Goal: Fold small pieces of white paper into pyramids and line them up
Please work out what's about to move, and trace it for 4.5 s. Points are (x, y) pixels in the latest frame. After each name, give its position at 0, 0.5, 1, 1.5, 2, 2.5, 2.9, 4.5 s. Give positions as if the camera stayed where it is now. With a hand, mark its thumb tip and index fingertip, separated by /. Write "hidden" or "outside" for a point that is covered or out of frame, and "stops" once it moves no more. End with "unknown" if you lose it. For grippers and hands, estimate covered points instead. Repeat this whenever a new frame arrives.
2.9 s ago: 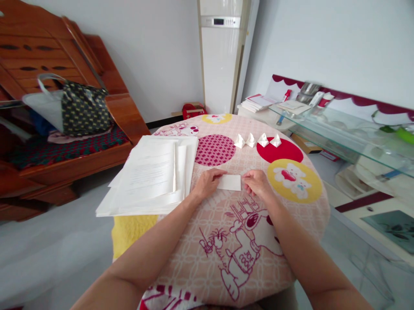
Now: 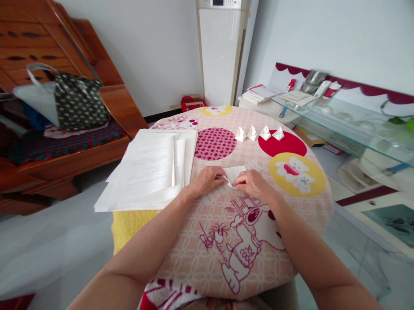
left hand: (226, 180)/(226, 181) (228, 177)/(226, 177) (226, 175)/(225, 175) (226, 174)/(225, 174) (226, 173)/(225, 175) (226, 174)/(225, 174) (226, 174)/(225, 175) (212, 174)/(222, 168)
right hand: (238, 184)/(233, 188) (241, 191)/(241, 198) (241, 191)/(242, 198) (241, 191)/(241, 198) (241, 191)/(242, 198) (242, 189)/(240, 196) (240, 189)/(237, 195) (236, 189)/(230, 195)

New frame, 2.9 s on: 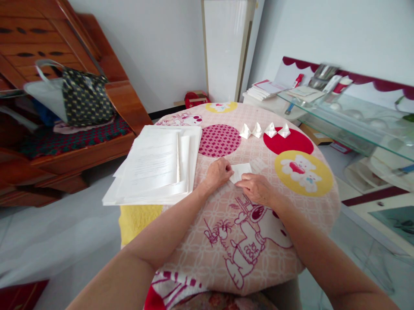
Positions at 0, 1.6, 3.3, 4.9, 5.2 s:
left hand: (230, 171)/(229, 172) (216, 171)/(226, 165) unknown
right hand: (244, 187)/(241, 193) (240, 186)/(234, 192) (243, 173)/(242, 178) stops

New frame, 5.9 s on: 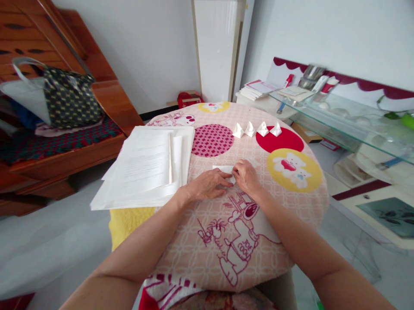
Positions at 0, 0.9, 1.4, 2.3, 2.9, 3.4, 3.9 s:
right hand: (235, 172)/(234, 176) (235, 179)/(235, 174) (246, 171)/(244, 170) (242, 168)/(238, 168) (246, 167)/(241, 168) (248, 166)/(241, 165) (236, 172)/(233, 165)

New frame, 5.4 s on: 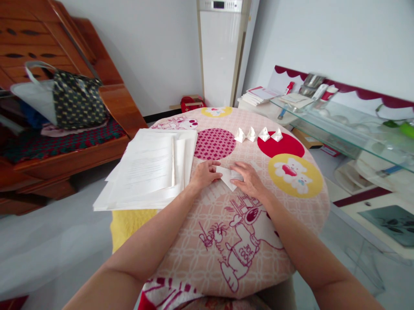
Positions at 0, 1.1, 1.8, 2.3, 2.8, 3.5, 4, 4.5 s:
small white folded paper: (228, 177) (234, 182) (234, 183) (232, 191) (230, 190) (232, 192) (232, 191) (231, 185)
left hand: (222, 176)/(220, 166) (232, 173)/(228, 175) (231, 175)/(232, 174) (226, 179)/(226, 180) (222, 182)/(222, 183) (224, 185)/(226, 183) (222, 183)/(223, 183) (222, 180)/(227, 181)
right hand: (231, 180)/(229, 168) (236, 182)/(250, 186) (234, 184)/(245, 188) (235, 193)/(243, 195) (235, 188)/(238, 188) (236, 187)/(230, 184) (243, 184)/(243, 189) (241, 180)/(240, 187)

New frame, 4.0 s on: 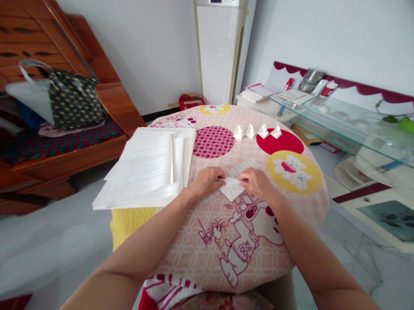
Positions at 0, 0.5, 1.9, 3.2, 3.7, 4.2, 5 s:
small white folded paper: (232, 188) (230, 183) (232, 182) (230, 185) (229, 185) (225, 181) (230, 184)
left hand: (221, 181)/(223, 180) (221, 178)/(226, 179) (226, 189)/(228, 185) (224, 180)/(226, 180) (224, 176)/(224, 171) (211, 176)/(219, 170) (222, 183)/(219, 181)
right hand: (242, 181)/(242, 186) (240, 177)/(239, 184) (239, 172)/(236, 172) (232, 180)/(231, 180) (231, 182)/(231, 181) (231, 182)/(232, 181) (236, 177)/(234, 172)

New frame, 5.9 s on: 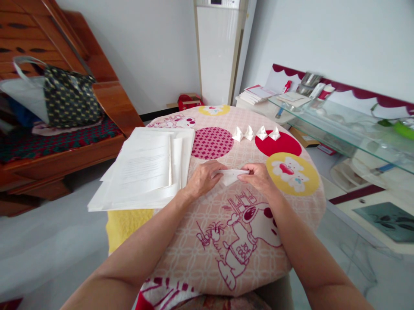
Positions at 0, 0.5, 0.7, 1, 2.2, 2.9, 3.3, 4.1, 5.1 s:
left hand: (220, 174)/(227, 171) (215, 180)/(222, 180) (217, 185)/(222, 184) (217, 184)/(218, 185) (215, 179)/(213, 180) (214, 179)/(212, 180) (214, 179)/(212, 181) (216, 180)/(227, 183) (217, 181)/(231, 183)
right hand: (239, 177)/(241, 178) (242, 182)/(235, 182) (239, 186)/(233, 190) (235, 184)/(234, 191) (235, 177)/(235, 181) stops

